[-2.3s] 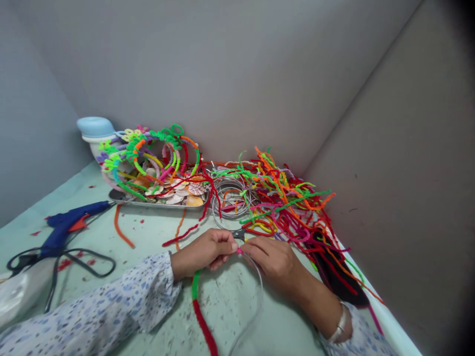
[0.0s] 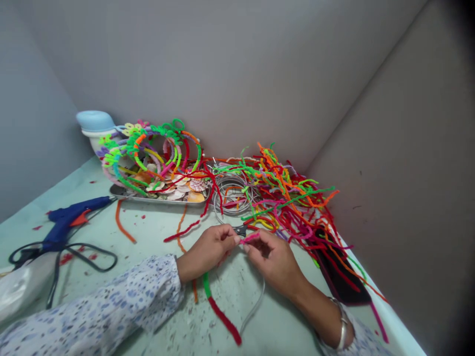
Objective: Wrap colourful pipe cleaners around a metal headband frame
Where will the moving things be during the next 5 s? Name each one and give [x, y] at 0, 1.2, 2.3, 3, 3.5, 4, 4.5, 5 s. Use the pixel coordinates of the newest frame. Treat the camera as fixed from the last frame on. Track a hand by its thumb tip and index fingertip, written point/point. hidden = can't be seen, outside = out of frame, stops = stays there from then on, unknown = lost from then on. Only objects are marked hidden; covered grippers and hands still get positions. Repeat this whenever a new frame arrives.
pink pipe cleaner: [249, 239] [247, 251] [244, 255] [245, 255] [246, 252] [244, 244] stops
right hand: [247, 246]/[244, 246] [251, 248]/[242, 249] [248, 248]/[246, 244] [253, 244]/[250, 240] [254, 244]/[251, 240] [250, 239]/[247, 235] [246, 245]/[241, 238] [251, 246]/[241, 242]

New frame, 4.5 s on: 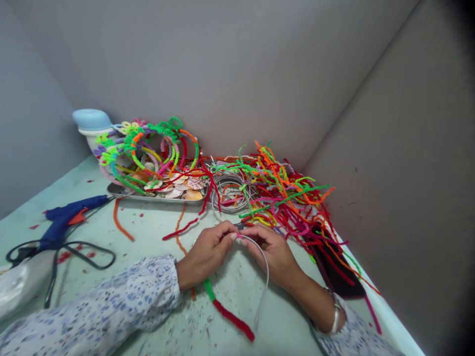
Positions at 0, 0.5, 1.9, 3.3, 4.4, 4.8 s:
metal headband partly wrapped in red and green: [251, 240] [251, 244] [253, 248] [254, 254] [252, 248] [250, 248]
pink pipe cleaner: [240, 236] [241, 238] [242, 241] [246, 246] [244, 241] [243, 241]
left hand: [237, 234]/[240, 241] [239, 237]/[239, 246] [238, 240]/[238, 247] [245, 248]/[246, 257] [242, 241]/[240, 249] [241, 241]/[239, 248]
right hand: [243, 241]/[238, 235] [248, 242]/[238, 239] [247, 234]/[252, 252] [248, 234]/[249, 246] [250, 237]/[243, 241] [247, 244]/[242, 243]

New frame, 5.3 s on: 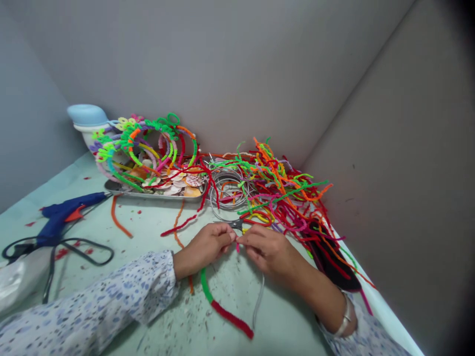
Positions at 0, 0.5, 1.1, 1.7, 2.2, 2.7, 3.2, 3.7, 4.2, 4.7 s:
pink pipe cleaner: [238, 245] [242, 246] [242, 253] [241, 240] [238, 234] [239, 238] [240, 241] [241, 245] [238, 232] [241, 233]
right hand: [249, 246]/[235, 249] [244, 235]/[244, 244] [243, 243]/[241, 252] [250, 226]/[242, 237] [240, 238]/[237, 234] [241, 241]/[238, 240] [242, 245]/[239, 244] [251, 248]/[240, 247] [253, 223]/[247, 234] [244, 237]/[239, 237]

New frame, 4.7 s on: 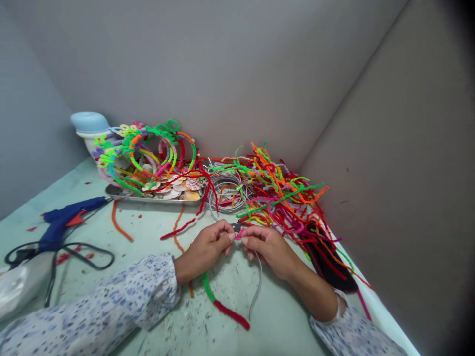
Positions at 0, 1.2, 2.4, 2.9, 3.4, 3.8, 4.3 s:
pink pipe cleaner: [240, 235] [240, 242] [241, 245] [240, 251] [238, 245] [238, 242] [236, 235]
left hand: [236, 234]/[234, 239] [238, 240]/[241, 248] [240, 243]/[238, 245] [238, 243]/[237, 244] [240, 242]/[236, 243] [237, 239]/[234, 240] [235, 231]/[232, 236]
right hand: [243, 239]/[238, 239] [245, 240]/[240, 242] [241, 240]/[244, 250] [240, 245]/[242, 257] [243, 247]/[243, 250] [239, 244]/[239, 245] [239, 242]/[235, 234]

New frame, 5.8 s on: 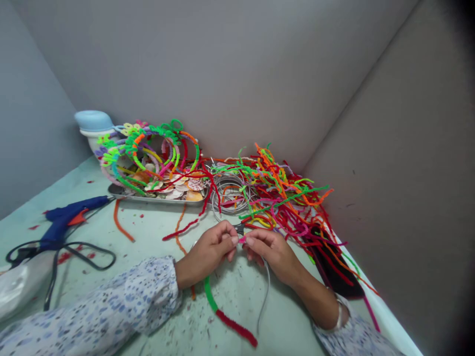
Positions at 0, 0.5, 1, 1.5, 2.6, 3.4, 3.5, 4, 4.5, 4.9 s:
metal headband partly wrapped in red and green: [249, 244] [248, 244] [249, 250] [249, 254] [248, 250] stops
right hand: [247, 239]/[242, 245] [245, 242]/[240, 243] [249, 231]/[244, 249] [242, 245]/[247, 258] [249, 249]/[242, 253] [249, 250]/[243, 255] [249, 250]/[242, 256] [250, 250]/[246, 257] stops

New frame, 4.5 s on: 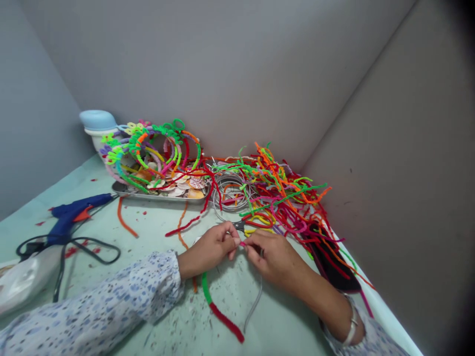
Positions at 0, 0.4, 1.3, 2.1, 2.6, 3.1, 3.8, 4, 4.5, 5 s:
metal headband partly wrapped in red and green: [247, 248] [246, 247] [240, 225] [239, 214] [240, 211] [234, 216] [234, 221] stops
pink pipe cleaner: [243, 244] [242, 244] [244, 227] [247, 215] [247, 213] [240, 217] [240, 222] stops
long green pipe cleaner: [284, 199] [284, 199] [284, 199] [284, 199] [284, 199] [284, 199] [285, 197] [309, 183] [430, 161] [291, 192]
left hand: [243, 239]/[238, 243] [243, 240]/[238, 244] [237, 221]/[238, 230] [228, 215]/[228, 229] [228, 217]/[228, 228] [227, 215]/[225, 228] [222, 214]/[225, 214] [224, 214]/[225, 213] [227, 218]/[229, 216] [235, 226]/[244, 224]
right hand: [251, 247]/[247, 254] [250, 249]/[248, 253] [260, 234]/[255, 239] [264, 228]/[265, 233] [264, 226]/[265, 232] [255, 226]/[255, 231] [294, 193]/[290, 190] [316, 182]/[312, 178] [404, 172]/[419, 161] [307, 183]/[314, 179]

